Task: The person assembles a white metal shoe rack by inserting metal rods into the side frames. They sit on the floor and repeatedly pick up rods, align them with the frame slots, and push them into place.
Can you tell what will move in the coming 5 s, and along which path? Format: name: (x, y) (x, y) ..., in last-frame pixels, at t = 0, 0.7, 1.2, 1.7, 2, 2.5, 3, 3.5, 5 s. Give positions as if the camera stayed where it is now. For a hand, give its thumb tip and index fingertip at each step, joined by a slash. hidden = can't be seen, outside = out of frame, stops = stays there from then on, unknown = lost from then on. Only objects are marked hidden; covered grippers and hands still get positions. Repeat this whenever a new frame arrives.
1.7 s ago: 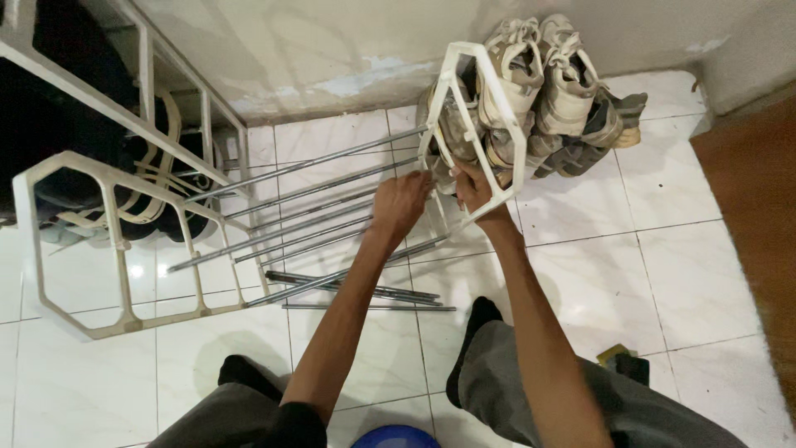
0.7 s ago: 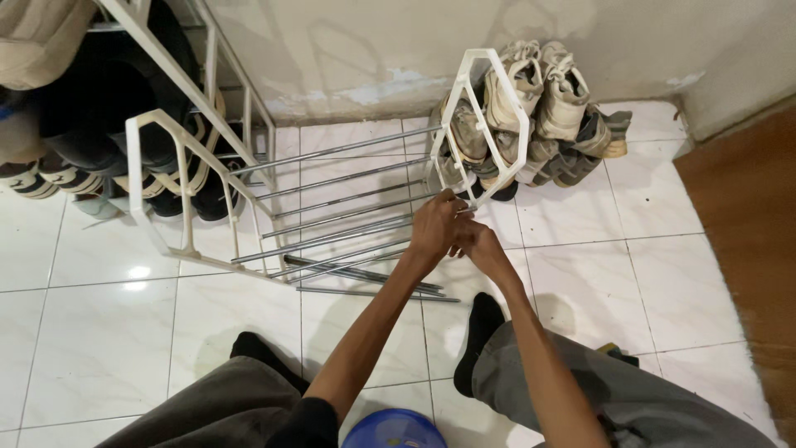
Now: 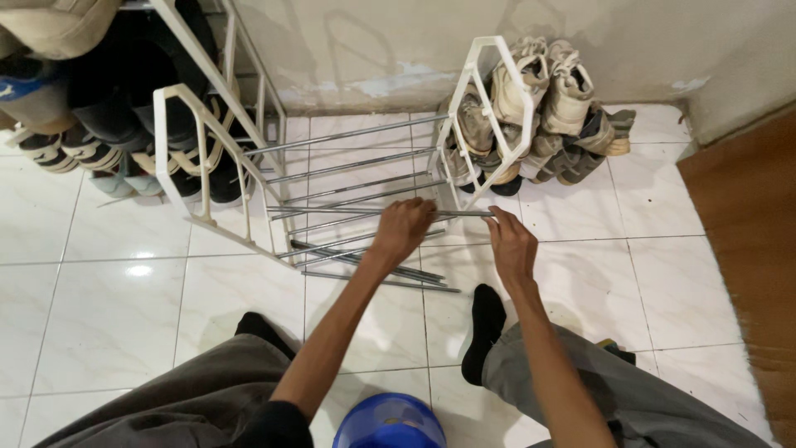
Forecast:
white shoe rack with metal rails: (354, 184) (354, 184) (354, 184) (354, 184) (354, 184) (354, 184) (348, 182) (350, 199) (356, 209)
silver metal rod: (379, 212) (357, 266) (365, 272) (370, 276) (373, 274) hidden hidden hidden hidden
silver metal rod: (348, 134) (348, 134) (348, 134) (348, 134) (348, 134) (348, 134) (348, 134) (348, 134) (385, 164)
silver metal rod: (367, 249) (367, 249) (367, 249) (367, 249) (367, 249) (367, 249) (369, 228) (371, 249) (363, 262)
left hand: (434, 213)/(430, 209) (371, 267)/(370, 265) (359, 282)/(365, 270) (367, 282)/(367, 270) (365, 273)/(363, 259) (330, 246)/(332, 223) (334, 250)/(338, 235) (337, 247)/(334, 250) (281, 198)/(264, 166)
right hand: (487, 221)/(492, 208) (425, 258)/(421, 257) (423, 275)/(418, 271) (426, 274)/(425, 275) (406, 261)/(409, 257) (395, 227)/(389, 215) (397, 225)/(393, 220) (385, 244)/(393, 244) (299, 165)/(311, 164)

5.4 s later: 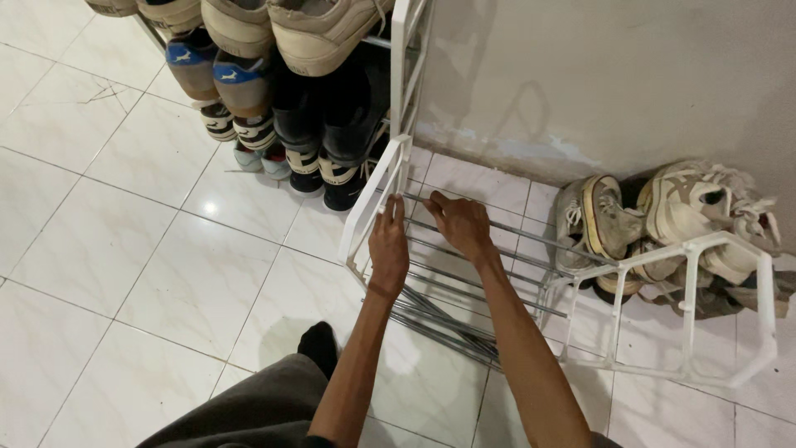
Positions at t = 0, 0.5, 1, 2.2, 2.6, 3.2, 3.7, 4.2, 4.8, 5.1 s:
left hand: (394, 231)/(396, 195) (393, 230)/(396, 196) (391, 231)/(394, 197) (391, 225)/(390, 191) (416, 228)/(423, 200) (513, 244)/(520, 230) (533, 252)/(546, 246) (558, 247)/(557, 244) (568, 258)/(573, 249) (565, 254)/(566, 249)
right hand: (424, 205)/(433, 205) (412, 203)/(418, 201) (411, 202)/(417, 204) (404, 214)/(413, 210) (464, 225)/(472, 219) (548, 257)/(556, 251) (582, 274)/(604, 272) (594, 270)/(601, 263) stops

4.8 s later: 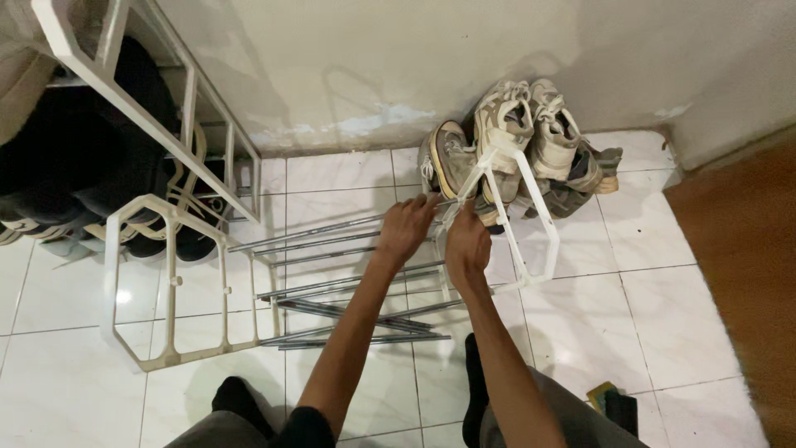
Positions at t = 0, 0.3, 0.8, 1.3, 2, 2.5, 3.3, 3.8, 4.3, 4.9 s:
silver metal rod: (342, 225) (343, 225) (346, 221) (345, 231) (347, 236) (350, 254) (349, 241) (364, 249) (345, 271) (384, 306)
left hand: (434, 212)/(435, 201) (431, 209)/(432, 204) (441, 206)/(450, 195) (444, 199)/(444, 203) (449, 202)/(446, 202) (446, 203)/(445, 211) (442, 195)/(445, 199) (430, 190)/(429, 196) (431, 209)/(426, 207) (391, 204)/(389, 208)
right hand: (461, 215)/(467, 203) (460, 218)/(468, 199) (463, 211)/(470, 196) (462, 207)/(466, 201) (465, 210)/(467, 200) (463, 208)/(459, 210) (463, 206)/(465, 196) (468, 208)/(471, 199) (458, 199)/(467, 188) (386, 267)/(379, 261)

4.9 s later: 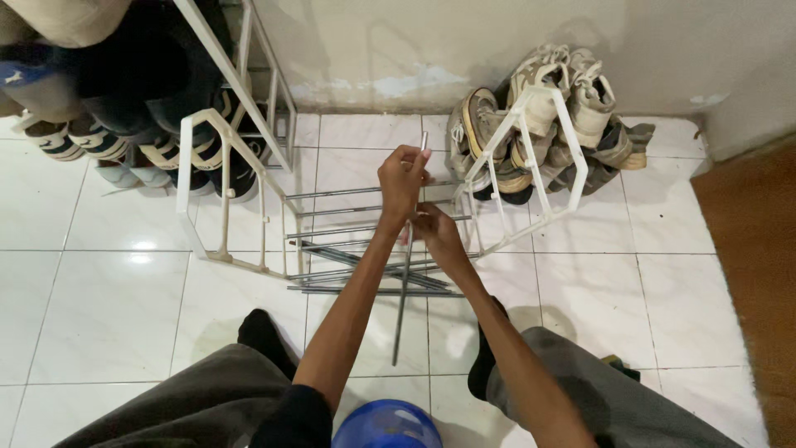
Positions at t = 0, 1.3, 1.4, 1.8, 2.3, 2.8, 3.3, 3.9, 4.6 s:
white shoe rack with metal rails: (377, 221) (369, 183) (369, 179) (359, 179) stops
silver metal rod: (409, 249) (435, 225) (433, 223) (416, 206) (387, 256) (393, 264) (393, 273) hidden hidden
left hand: (428, 151)/(424, 157) (362, 234)/(353, 198) (362, 233)/(352, 201) (361, 224)/(347, 203) (335, 251)/(313, 233) (339, 279)/(344, 265) (343, 279)/(347, 268) (365, 297)/(363, 256) (362, 292)/(359, 264)
right hand: (416, 210)/(409, 206) (402, 217)/(402, 208) (402, 214)/(402, 207) (399, 210)/(396, 201) (379, 256)/(373, 248) (388, 269)/(382, 262) (401, 276)/(401, 273) (394, 294)/(398, 264) (411, 285)/(419, 260)

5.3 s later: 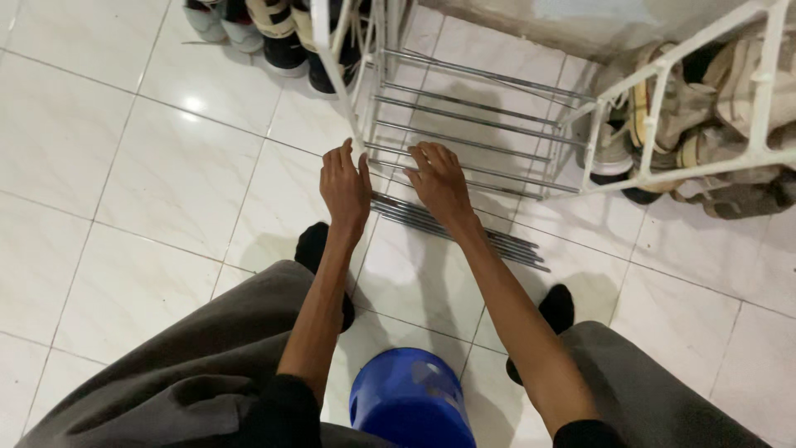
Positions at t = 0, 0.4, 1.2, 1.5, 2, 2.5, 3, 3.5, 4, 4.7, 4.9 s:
silver metal rod: (470, 167) (466, 166) (460, 174) (452, 171) (458, 167) (461, 169) (460, 172) (458, 170) (460, 168) (468, 164) (465, 161)
left hand: (364, 154)/(350, 140) (370, 150)/(364, 136) (362, 154)/(355, 147) (359, 151)/(352, 140) (361, 151)/(355, 144) (358, 151)/(352, 146) (356, 152)/(353, 141) (357, 152)/(353, 146) (359, 149)/(353, 139) (372, 160)/(361, 165) (419, 170)/(416, 157)
right hand: (406, 171)/(413, 148) (377, 155)/(375, 148) (368, 154)/(373, 159) (365, 155)/(365, 152) (364, 151)/(375, 156) (370, 157)/(370, 151) (367, 158)/(364, 145) (361, 158)/(361, 153) (370, 156)/(366, 147) (389, 160)/(398, 143) (431, 164)/(442, 149)

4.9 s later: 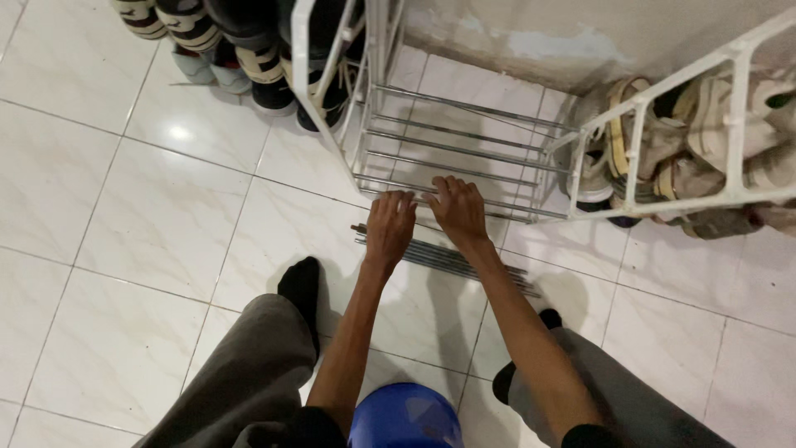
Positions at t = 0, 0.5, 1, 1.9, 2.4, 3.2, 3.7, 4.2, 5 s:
silver metal rod: (460, 197) (446, 196) (446, 202) (444, 203) (448, 200) (445, 206) (446, 205) (448, 204) (461, 217)
left hand: (415, 205)/(411, 193) (492, 211)/(496, 195) (540, 225)/(549, 213) (544, 223)/(542, 220) (552, 220)/(547, 217) (547, 223)/(552, 220) (546, 226)/(551, 218) (543, 221)/(546, 216) (566, 225)/(558, 217)
right hand: (425, 198)/(436, 183) (525, 216)/(530, 223) (565, 216)/(570, 217) (557, 225)/(565, 215) (557, 223)/(565, 213) (557, 224)/(566, 212) (558, 223)/(564, 215) (561, 222)/(569, 213) (573, 223)/(565, 220)

